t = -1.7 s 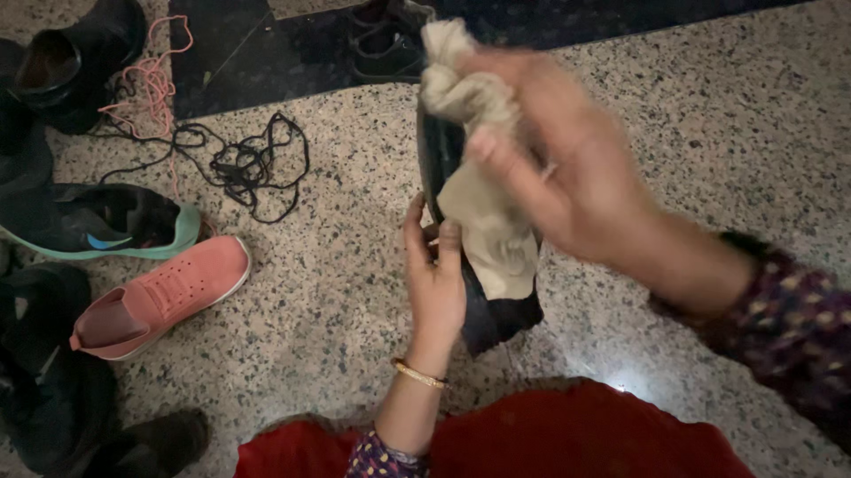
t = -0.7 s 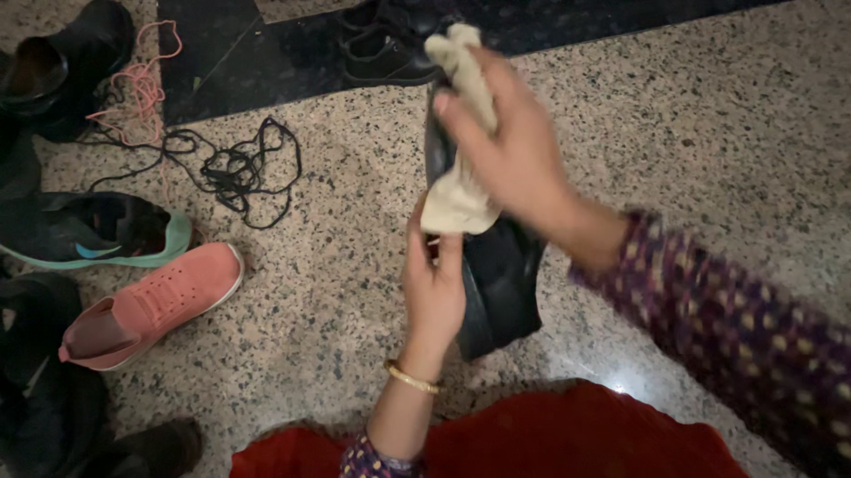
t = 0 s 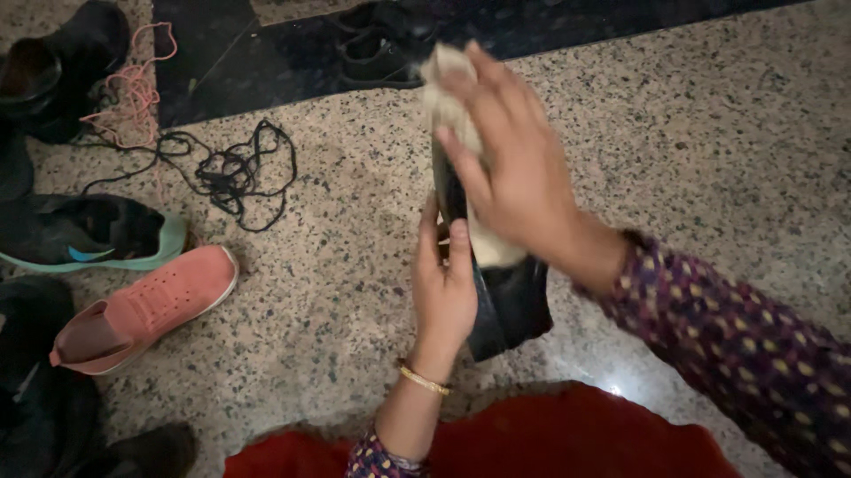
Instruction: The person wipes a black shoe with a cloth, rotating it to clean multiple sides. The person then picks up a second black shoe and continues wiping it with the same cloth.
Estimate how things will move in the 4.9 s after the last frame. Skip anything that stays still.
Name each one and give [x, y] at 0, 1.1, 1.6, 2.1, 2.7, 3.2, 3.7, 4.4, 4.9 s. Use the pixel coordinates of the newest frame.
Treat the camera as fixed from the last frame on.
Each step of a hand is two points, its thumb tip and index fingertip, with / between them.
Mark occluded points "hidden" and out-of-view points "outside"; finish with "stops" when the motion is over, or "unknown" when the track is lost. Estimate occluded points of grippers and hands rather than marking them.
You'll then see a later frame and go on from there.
black leather shoe: [484, 219] [459, 194] [448, 219] [447, 236] [414, 223] [443, 177] [434, 181] [434, 161] [467, 133]
beige cloth: [465, 146] [504, 178] [505, 216] [485, 216] [485, 235] [529, 194] [546, 169] [498, 273] [485, 184]
left hand: [461, 227]/[438, 195] [426, 202]/[427, 172] [391, 199]/[452, 185] [397, 212]/[458, 202] [349, 204]/[407, 178] [374, 202]/[455, 172] [375, 174]/[441, 155] [423, 198]/[421, 160] [445, 118]/[460, 107]
right hand: [447, 141]/[451, 81] [475, 117]/[470, 81] [489, 163]/[469, 140] [486, 209]/[473, 171] [487, 239]/[476, 200] [525, 179]/[509, 156] [569, 123]/[563, 108] [508, 253]/[489, 233] [483, 150]/[480, 133]

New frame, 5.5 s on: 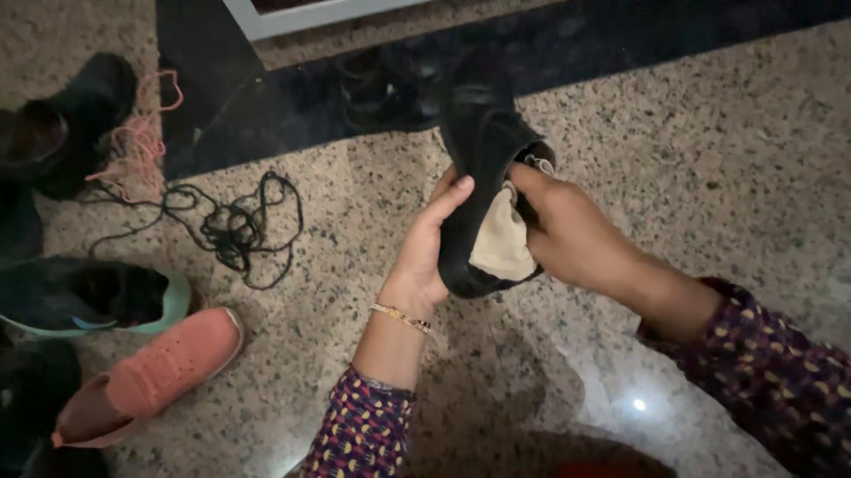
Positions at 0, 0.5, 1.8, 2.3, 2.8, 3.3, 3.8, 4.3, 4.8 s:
black leather shoe: [487, 162] [438, 152] [446, 118] [444, 115] [430, 157] [382, 161] [453, 204] [399, 166] [406, 137]
beige cloth: [503, 236] [456, 202] [477, 210] [480, 181] [500, 212] [581, 125] [438, 132] [423, 217] [405, 195]
left hand: [463, 176]/[484, 155] [409, 176]/[448, 167] [417, 171]/[426, 157] [415, 165]/[420, 150] [403, 199]/[405, 183] [342, 206]/[360, 189] [401, 225]/[413, 210] [354, 222]/[371, 206] [368, 219]/[388, 201]
right hand: [513, 224]/[491, 166] [470, 183]/[446, 145] [483, 173]/[466, 179] [477, 186]/[453, 126] [478, 216]/[454, 195] [571, 141]/[550, 138] [418, 158]/[397, 111] [440, 295]/[410, 266] [422, 251]/[407, 223]

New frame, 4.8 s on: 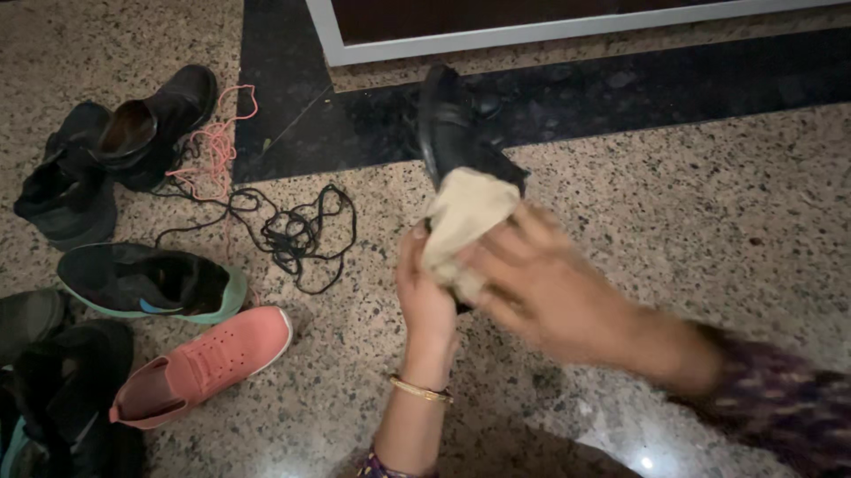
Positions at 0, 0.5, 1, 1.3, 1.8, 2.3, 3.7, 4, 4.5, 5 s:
black leather shoe: [463, 166] [489, 222] [484, 226] [478, 204] [475, 206] [471, 216] [438, 215] [444, 225] [444, 213] [443, 218]
beige cloth: [468, 223] [467, 109] [459, 168] [498, 142] [450, 191] [519, 171] [488, 221] [436, 206] [447, 227] [461, 239]
left hand: [419, 239]/[437, 223] [436, 238]/[440, 226] [442, 239]/[446, 229] [423, 232]/[438, 224] [438, 238]/[444, 229] [420, 233]/[454, 216] [418, 235]/[461, 206] [419, 230]/[451, 209] [422, 234]/[450, 209] [416, 241]/[455, 213]
right hand: [480, 278]/[466, 250] [465, 170]/[460, 130] [468, 218]/[457, 174] [485, 151]/[486, 109] [463, 226]/[450, 189] [520, 163]/[502, 146] [479, 298]/[477, 255] [457, 263]/[440, 217] [465, 294]/[439, 258] [469, 292]/[467, 237]

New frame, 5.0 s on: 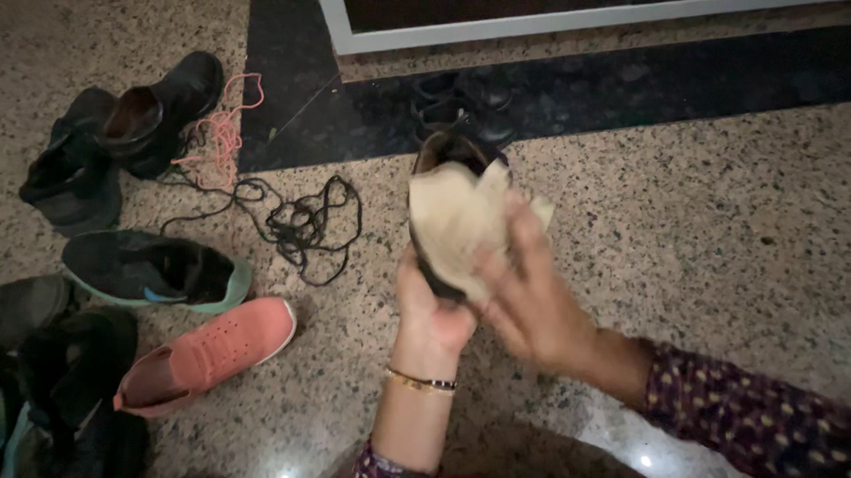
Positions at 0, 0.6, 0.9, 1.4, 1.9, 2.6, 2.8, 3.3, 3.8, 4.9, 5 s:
black leather shoe: [449, 206] [508, 212] [491, 216] [522, 221] [536, 191] [513, 203] [497, 201] [503, 233] [474, 271] [564, 201] [569, 202]
beige cloth: [468, 226] [548, 110] [530, 120] [595, 147] [614, 147] [606, 116] [519, 175] [558, 140] [479, 225] [602, 327] [604, 322]
left hand: [422, 228]/[462, 200] [445, 224]/[513, 218] [435, 232]/[492, 218] [445, 259]/[481, 255] [425, 211]/[446, 230] [468, 222]/[497, 200] [464, 220]/[501, 198] [523, 248]/[537, 256] [532, 274]/[533, 250] [548, 196]/[561, 187] [560, 193]/[571, 188]
right hand: [475, 280]/[474, 223] [585, 112]/[563, 92] [546, 197]/[527, 153] [614, 100]/[576, 104] [587, 115]/[589, 99] [589, 135]/[580, 124] [516, 228]/[509, 187] [537, 133]/[528, 98] [474, 257]/[465, 247] [573, 293]/[592, 230] [584, 279]/[597, 224]

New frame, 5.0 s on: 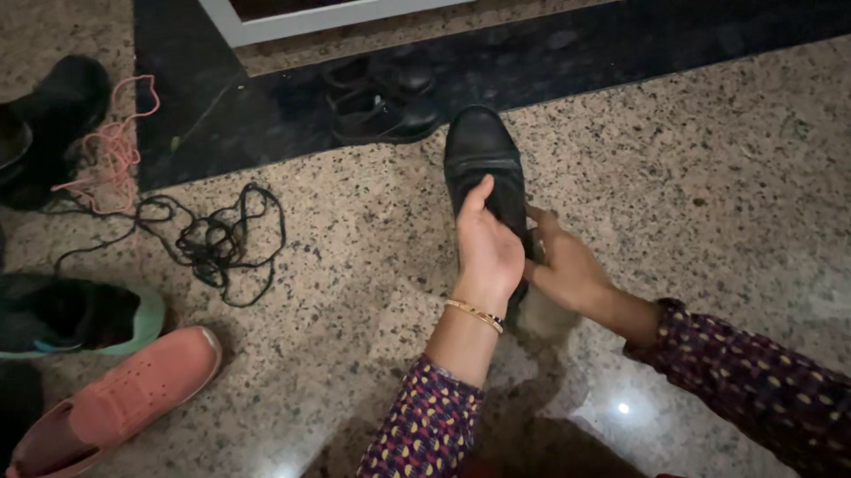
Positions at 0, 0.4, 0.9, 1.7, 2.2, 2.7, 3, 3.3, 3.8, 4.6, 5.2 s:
black leather shoe: [487, 193] [495, 216] [499, 217] [488, 188] stops
beige cloth: [545, 305] [563, 292] [581, 267] [321, 232] [153, 293] [139, 342] [126, 302] [98, 243] [118, 239] [270, 206] [440, 265]
black leather shoe: [45, 130] [45, 130] [45, 130] [45, 130] [45, 130] [45, 130] [45, 130] [45, 130] [45, 130] [79, 85] [330, 256]
left hand: [484, 182]/[499, 173] [493, 214]/[508, 206] [502, 231]/[519, 227] [296, 243]/[300, 227] [118, 314]/[89, 288] [99, 329]/[101, 329] [87, 306]/[65, 285] [79, 244]/[61, 224] [19, 153]/outside [51, 127]/[37, 110] [288, 330]/[296, 297]
right hand: [521, 265]/[529, 207] [537, 251]/[534, 213] [546, 237]/[553, 202] [319, 250]/[298, 202] [141, 272]/[152, 251] [139, 322]/[157, 315] [132, 276]/[126, 250] [73, 217]/[66, 175] [124, 173]/[121, 182] [286, 153]/[287, 158] [483, 232]/[468, 226]

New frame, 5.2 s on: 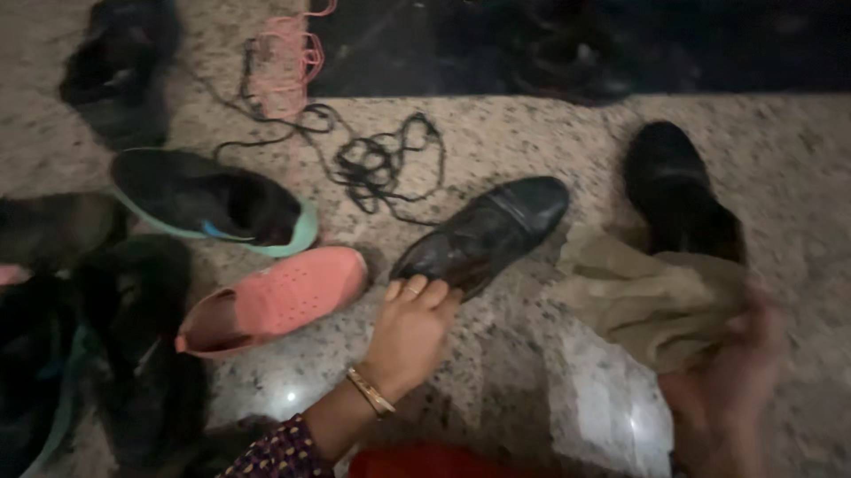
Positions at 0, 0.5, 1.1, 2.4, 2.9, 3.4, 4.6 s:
beige cloth: [652, 303] [637, 316] [576, 297] [547, 297] [547, 296] [539, 304] [547, 314]
black leather shoe: [479, 239] [508, 253] [509, 256] stops
left hand: [445, 323]/[458, 290] [503, 298]/[479, 265] [496, 260]/[496, 279] [497, 266]/[494, 284] [497, 268]/[492, 287] [499, 270]/[499, 288] [516, 273]/[506, 289]
right hand: [752, 293]/[698, 265] [688, 306]/[685, 281] [557, 316]/[554, 289] [543, 292]/[547, 282] [535, 289]/[536, 281] [538, 288]/[539, 280] [553, 276]/[554, 272]

